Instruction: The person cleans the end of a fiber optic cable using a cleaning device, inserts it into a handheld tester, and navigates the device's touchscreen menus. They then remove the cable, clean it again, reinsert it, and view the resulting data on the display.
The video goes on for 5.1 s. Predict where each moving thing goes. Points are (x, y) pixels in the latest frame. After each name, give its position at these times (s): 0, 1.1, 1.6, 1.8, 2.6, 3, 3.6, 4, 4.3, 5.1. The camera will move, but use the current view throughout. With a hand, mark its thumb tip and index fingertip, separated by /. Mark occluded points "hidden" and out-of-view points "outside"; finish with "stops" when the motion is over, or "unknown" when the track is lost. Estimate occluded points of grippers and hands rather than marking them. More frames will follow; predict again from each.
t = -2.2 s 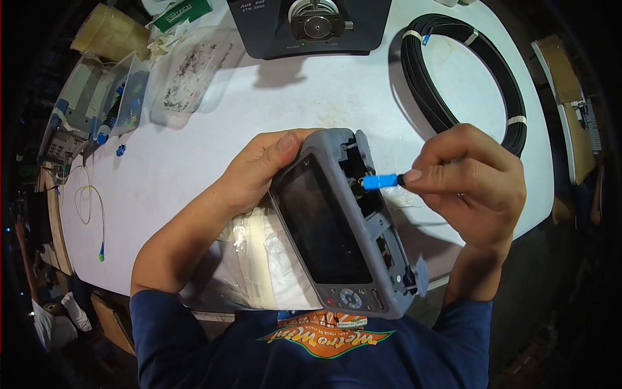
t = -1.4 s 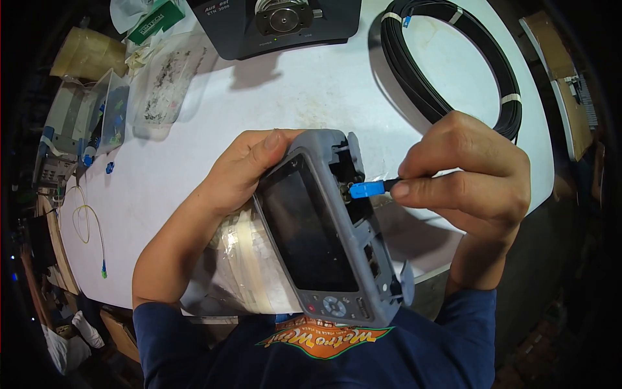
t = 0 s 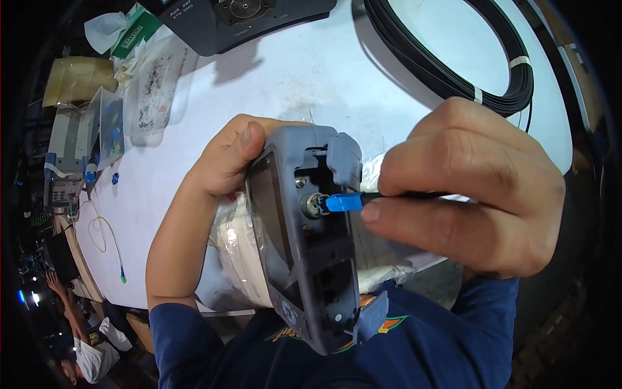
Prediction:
gray handheld fiber tester: (303, 233) (310, 230) (312, 229) (313, 228) (318, 212) (297, 221) (311, 236) (383, 145) (398, 123) (405, 109)
blue fiber connector on black cable: (347, 202) (361, 196) (365, 185) (364, 184) (352, 159) (310, 144) (314, 154) (369, 69) (377, 56) (410, 48)
left hand: (250, 122)/(309, 140) (283, 114)/(320, 136) (285, 114)/(315, 150) (283, 114)/(318, 144) (266, 111)/(314, 125) (239, 165)/(285, 126) (241, 161)/(285, 146) (303, 57)/(340, 52) (326, 38)/(356, 36) (344, 15)/(377, 25)
right hand: (407, 242)/(382, 204) (408, 231)/(395, 196) (380, 203)/(383, 158) (379, 199)/(387, 162) (365, 171)/(369, 141) (363, 127)/(360, 101) (363, 108)/(357, 90) (418, 62)/(417, 42) (434, 47)/(433, 39) (474, 116)/(471, 90)

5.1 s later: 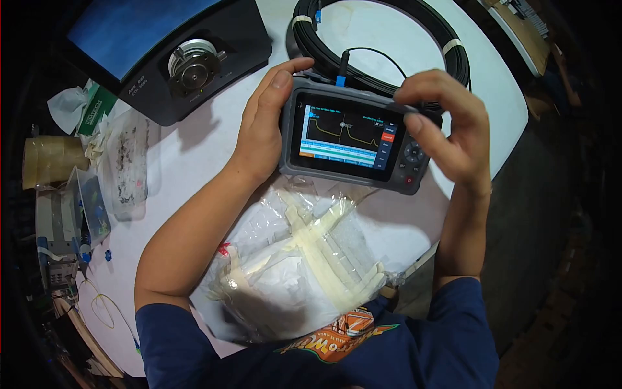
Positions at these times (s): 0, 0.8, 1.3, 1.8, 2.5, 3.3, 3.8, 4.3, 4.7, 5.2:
left hand: (281, 69)/(312, 63) (291, 78)/(311, 73) (325, 115)/(305, 71) (334, 123)/(309, 72) (334, 124)/(308, 72) (335, 120)/(310, 75) (332, 124)/(305, 70) (339, 132)/(303, 66) stops
right hand: (412, 124)/(405, 102) (407, 120)/(406, 97) (410, 129)/(409, 113) (400, 156)/(389, 136) (397, 148)/(383, 132) (412, 140)/(401, 120) (418, 134)/(411, 114) (407, 153)/(400, 133) (410, 151)/(401, 128) unknown

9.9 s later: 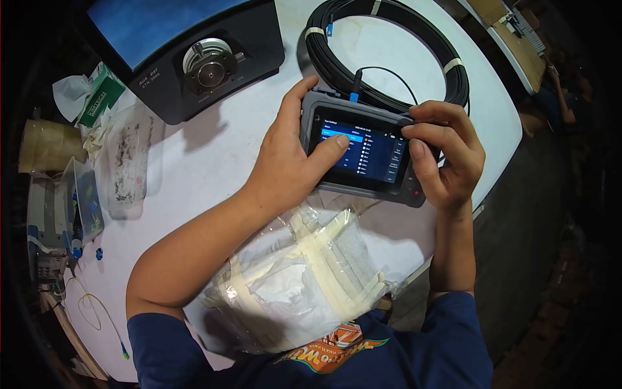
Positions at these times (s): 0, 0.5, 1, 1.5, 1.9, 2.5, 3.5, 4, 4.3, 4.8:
right hand: (414, 141)/(410, 130) (414, 141)/(411, 130) (414, 142)/(410, 129) (414, 144)/(411, 131) (400, 164)/(388, 147) (403, 163)/(390, 141) (400, 173)/(387, 153) (403, 164)/(392, 145) (408, 159)/(400, 140) (411, 157)/(405, 138)

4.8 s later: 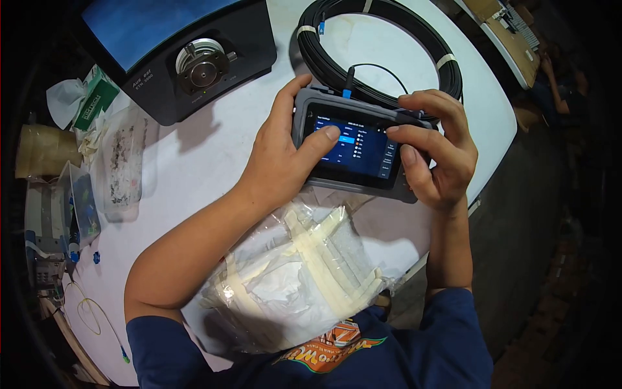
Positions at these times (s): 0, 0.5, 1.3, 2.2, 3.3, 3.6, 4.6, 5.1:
left hand: (335, 131)/(308, 82) (335, 131)/(309, 81) (334, 127)/(312, 82) (332, 125)/(311, 83) (329, 114)/(305, 81) (325, 110)/(306, 83) (280, 82)/(293, 75) (280, 82)/(295, 79)
right hand: (404, 151)/(397, 133) (400, 152)/(392, 133) (387, 169)/(376, 153) (413, 151)/(404, 134) (418, 151)/(406, 137) (416, 147)/(407, 136) (382, 54)/(377, 51) (319, 20)/(323, 15)

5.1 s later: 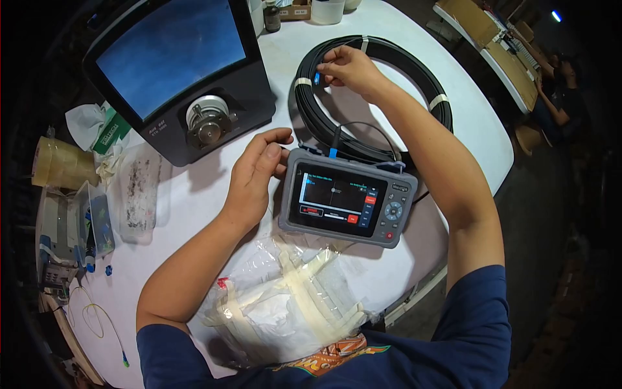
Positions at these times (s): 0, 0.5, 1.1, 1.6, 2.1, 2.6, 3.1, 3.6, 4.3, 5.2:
blue fiber connector on black cable: (317, 78) (363, 116) (350, 87) (347, 83) (347, 96) (349, 94) (349, 99) (347, 95) (346, 104) (345, 95)
left hand: (274, 142)/(290, 134) (281, 131)/(293, 115) (354, 94)/(351, 83) (341, 88)/(343, 80) (346, 108)/(347, 95) (346, 109)/(344, 97) (343, 100)/(339, 99) (348, 110)/(339, 110) (350, 118)/(334, 113) (348, 107)/(339, 100)
right hand: (317, 68)/(321, 62) (364, 102)/(348, 94) (357, 82)/(348, 71) (359, 90)/(354, 74) (353, 97)/(350, 87) (356, 87)/(352, 82) (364, 87)/(360, 81) (361, 88)/(357, 76) (347, 100)/(356, 83) (360, 84)/(355, 74)

